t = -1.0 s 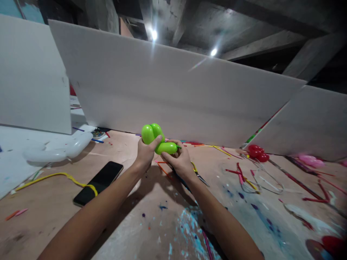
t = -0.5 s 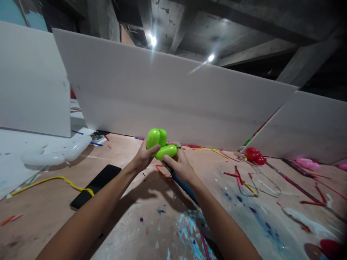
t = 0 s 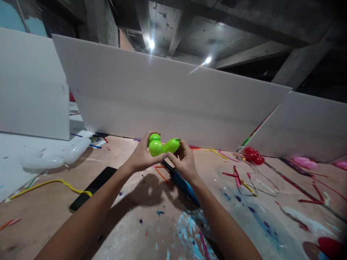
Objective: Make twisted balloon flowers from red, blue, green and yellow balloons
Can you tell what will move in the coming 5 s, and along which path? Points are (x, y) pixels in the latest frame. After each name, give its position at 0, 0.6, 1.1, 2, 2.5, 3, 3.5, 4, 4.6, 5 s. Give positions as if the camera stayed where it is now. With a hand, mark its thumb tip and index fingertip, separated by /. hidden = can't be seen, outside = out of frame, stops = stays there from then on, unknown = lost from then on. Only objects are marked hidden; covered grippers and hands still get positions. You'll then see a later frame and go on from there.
green balloon: (160, 147) (161, 151) (165, 148) (173, 148) (174, 156) (163, 163) (164, 156) (166, 147) (169, 145) (167, 152)
left hand: (168, 156)/(160, 136) (157, 144)/(165, 139) (167, 144)/(163, 137) (168, 154)/(168, 156) (166, 157)/(168, 155) unknown
right hand: (167, 152)/(171, 142) (168, 160)/(165, 138) (166, 160)/(163, 138) (168, 160)/(170, 142) (166, 164)/(165, 153) (169, 165)/(163, 159) (167, 157)/(166, 150) (170, 150)/(167, 152) (165, 151)/(163, 149) (168, 153)/(164, 150)

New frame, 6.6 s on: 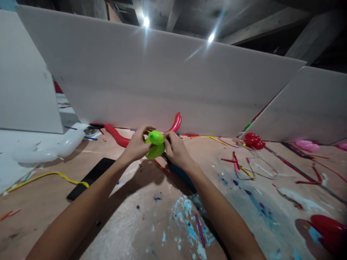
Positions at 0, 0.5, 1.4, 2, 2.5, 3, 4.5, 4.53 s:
green balloon: (156, 143) (154, 133) (143, 136) (155, 136) (155, 141) (155, 142) (157, 146) (157, 145)
left hand: (154, 141)/(155, 132) (166, 150)/(164, 145) (155, 137)/(148, 140) (160, 149)/(158, 132) unknown
right hand: (165, 139)/(162, 141) (163, 147)/(158, 144) (151, 145)/(157, 154) (160, 139)/(162, 146) (155, 156)/(163, 159) (158, 147)/(155, 138) (156, 151)/(159, 141) (156, 150)/(159, 141)

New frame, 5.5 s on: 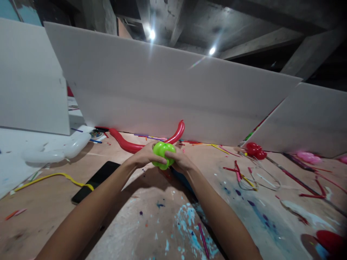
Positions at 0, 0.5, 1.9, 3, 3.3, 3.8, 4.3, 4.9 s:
green balloon: (164, 154) (165, 152) (159, 153) (161, 152) (161, 153) (162, 151) (163, 148) (164, 145)
left hand: (165, 162)/(167, 145) (166, 157)/(168, 141) (161, 160)/(163, 151) (163, 162)/(160, 150) (163, 160)/(160, 151) (160, 158)/(164, 148) (160, 156)/(164, 141) (164, 154)/(164, 141)
right hand: (164, 153)/(160, 148) (167, 149)/(165, 143) (161, 155)/(164, 153) (164, 153)/(166, 152) (164, 153)/(167, 151) (165, 153)/(168, 147) (166, 151)/(170, 145) (167, 148)/(168, 143)

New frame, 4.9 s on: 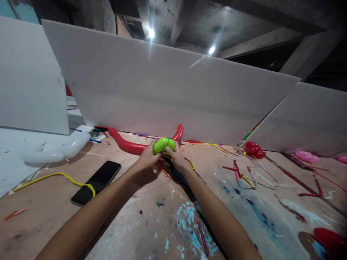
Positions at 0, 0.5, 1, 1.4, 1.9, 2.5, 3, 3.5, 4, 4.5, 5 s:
green balloon: (164, 144) (162, 148) (226, 132) (225, 158) stops
long red balloon: (139, 149) (139, 149) (139, 149) (141, 154) (142, 155) (164, 148) (161, 162) (164, 155) (162, 143) (163, 139) (159, 143)
left hand: (163, 153)/(164, 141) (165, 150)/(167, 147) (154, 142)/(147, 131) (148, 158)/(150, 153) (169, 156)/(166, 146) (176, 147)/(174, 149) (175, 151)/(171, 160) (172, 146)/(165, 156) (170, 148)/(168, 136) (169, 141)/(167, 129) (169, 145)/(171, 133)
right hand: (166, 147)/(168, 143) (165, 148)/(164, 143) (213, 134)/(206, 138) (189, 140)/(189, 141) (190, 131)/(186, 135) (204, 118)/(195, 121) (192, 131)/(184, 125) (205, 143)/(205, 131) (194, 130)/(194, 122) (188, 132)/(189, 125) (182, 128)/(181, 130)

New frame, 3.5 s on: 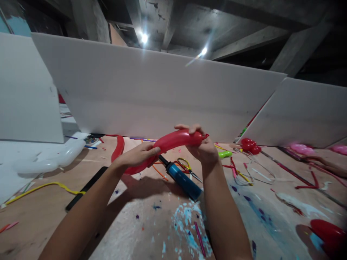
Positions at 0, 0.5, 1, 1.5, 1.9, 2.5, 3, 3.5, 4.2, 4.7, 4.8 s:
long red balloon: (149, 157) (150, 146) (150, 142) (148, 146) (134, 147) (140, 121) (137, 121) (167, 134) (170, 129) (162, 136) (166, 138)
left hand: (163, 148)/(158, 159) (162, 150)/(160, 138) (161, 144)/(159, 132) (160, 147)/(162, 135) (166, 173)/(171, 164) (148, 132)/(157, 128) (151, 153)/(162, 136) (153, 149)/(152, 135) (154, 171)/(161, 168) (158, 160)/(160, 153) (156, 156)/(156, 146)
right hand: (192, 143)/(192, 132) (184, 131)/(185, 123) (177, 133)/(179, 127) (173, 129)/(172, 131) (160, 144)/(155, 148) (164, 150)/(154, 143) (164, 152)/(151, 151) (157, 140)/(159, 142) (156, 158)/(157, 151) (157, 148)/(157, 143) (156, 147)/(159, 148)

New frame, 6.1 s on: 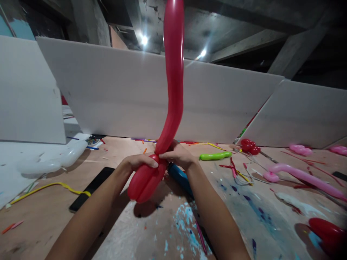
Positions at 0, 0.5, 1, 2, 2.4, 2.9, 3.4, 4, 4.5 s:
long red balloon: (171, 126) (174, 127) (175, 131) (166, 137) (163, 126) (159, 130) (159, 126) (161, 116) (143, 102)
left hand: (157, 167)/(166, 169) (163, 161)/(168, 152) (164, 160)/(167, 152) (158, 142)/(167, 147) (156, 139)/(165, 137) (158, 136)/(163, 134) (159, 135)/(161, 133) (159, 138)/(160, 132) (158, 139)/(156, 136)
right hand: (160, 157)/(157, 146) (158, 143)/(159, 147) (163, 141)/(163, 142) (168, 137)/(168, 129) (163, 140)/(161, 136) (164, 140)/(162, 142) (164, 139)/(160, 140) (160, 142)/(159, 144) (160, 137)/(161, 138)

